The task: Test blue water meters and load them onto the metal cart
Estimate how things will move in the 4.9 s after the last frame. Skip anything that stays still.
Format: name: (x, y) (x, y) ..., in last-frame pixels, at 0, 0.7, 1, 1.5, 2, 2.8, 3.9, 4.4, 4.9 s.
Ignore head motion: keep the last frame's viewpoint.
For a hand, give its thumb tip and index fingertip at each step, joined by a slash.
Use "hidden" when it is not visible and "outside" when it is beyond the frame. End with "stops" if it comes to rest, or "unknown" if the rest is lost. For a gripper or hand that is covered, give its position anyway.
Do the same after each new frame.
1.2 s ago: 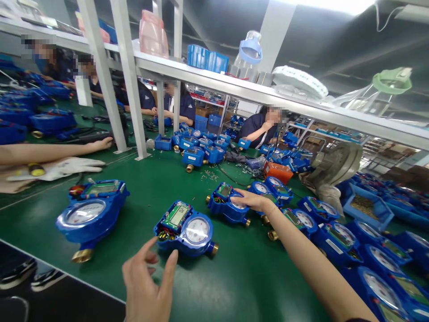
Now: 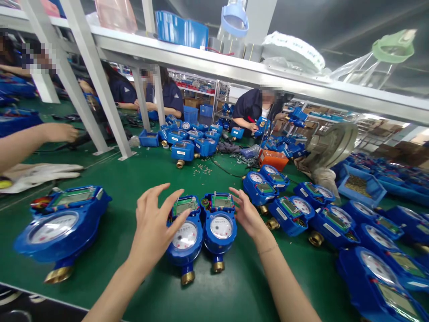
left hand: (186, 210)/(181, 192) (196, 213)/(195, 201) stops
right hand: (241, 191)/(231, 189) (230, 195)/(228, 196) (230, 195)/(228, 196) (230, 195)/(228, 195) (230, 195)/(228, 196) (230, 195)/(228, 196) (230, 195)/(228, 196) (230, 195)/(228, 196) (236, 215)/(227, 210)

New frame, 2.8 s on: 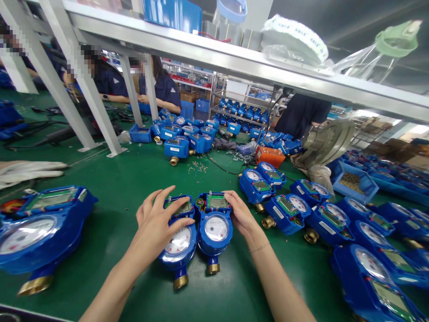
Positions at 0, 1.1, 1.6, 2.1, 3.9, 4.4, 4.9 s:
blue water meter: (178, 234) (178, 234) (178, 234) (175, 233) (151, 187) stops
blue water meter: (215, 224) (215, 224) (215, 224) (214, 224) (184, 189) stops
blue water meter: (255, 185) (255, 185) (255, 185) (255, 185) (234, 229) (251, 243) (271, 259)
blue water meter: (271, 174) (271, 174) (271, 174) (271, 174) (271, 174) (276, 182) hidden
right hand: (226, 194)/(224, 194) (226, 194)/(224, 195) (225, 194)/(223, 195) (232, 215)/(222, 210) (241, 229)/(241, 226) unknown

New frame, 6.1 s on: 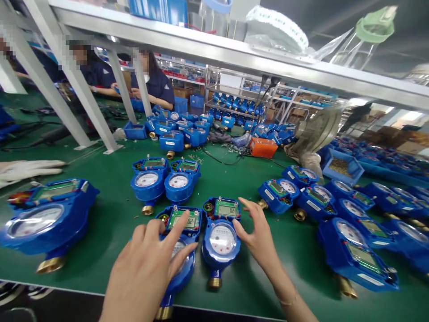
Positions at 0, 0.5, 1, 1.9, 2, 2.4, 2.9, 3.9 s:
left hand: (186, 240)/(187, 212) (193, 234)/(196, 212) stops

